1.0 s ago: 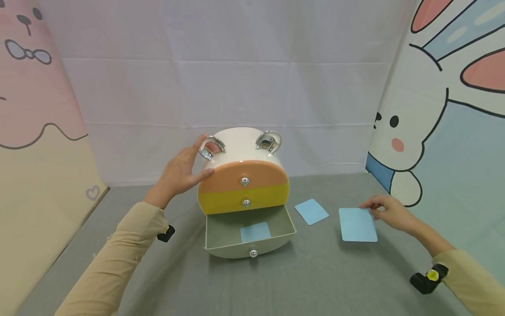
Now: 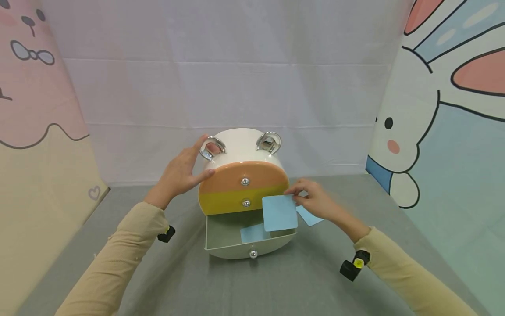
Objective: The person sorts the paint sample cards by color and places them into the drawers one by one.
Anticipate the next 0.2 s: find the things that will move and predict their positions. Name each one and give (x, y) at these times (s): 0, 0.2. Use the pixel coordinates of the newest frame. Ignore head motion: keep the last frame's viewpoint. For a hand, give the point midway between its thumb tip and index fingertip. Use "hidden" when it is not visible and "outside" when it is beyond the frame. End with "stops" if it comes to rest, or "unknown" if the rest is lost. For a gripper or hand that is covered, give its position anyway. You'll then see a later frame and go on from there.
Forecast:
light blue paint sample card: (280, 212) (267, 221)
right hand: (287, 197) (274, 205)

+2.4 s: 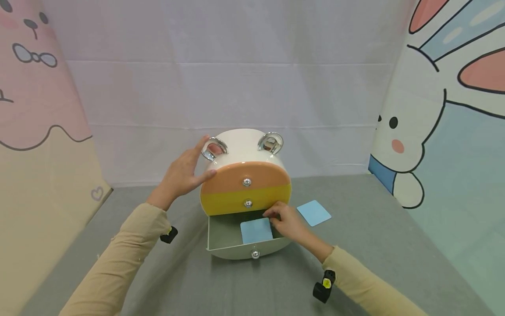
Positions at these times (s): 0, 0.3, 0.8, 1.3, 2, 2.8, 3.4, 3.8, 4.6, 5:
light blue paint sample card: (314, 212) (314, 212) (314, 212) (314, 212) (312, 211) (310, 212) (313, 207) (318, 204) (281, 208) (262, 221)
right hand: (266, 218) (266, 218) (289, 206) (315, 209) (316, 218) (315, 213) (325, 200) (330, 193) (288, 194) (267, 208)

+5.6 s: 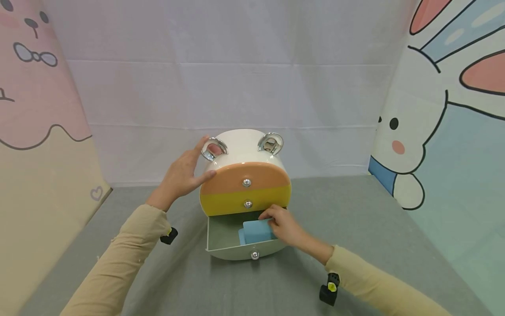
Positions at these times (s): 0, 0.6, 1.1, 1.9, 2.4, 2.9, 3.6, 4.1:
gray-green drawer with silver knob: (252, 239) (252, 239) (252, 239) (252, 238) (250, 232) (249, 223) (247, 217) (246, 217)
right hand: (263, 221) (265, 212) (272, 232) (253, 255) (252, 248) (251, 236) (249, 222) (249, 224)

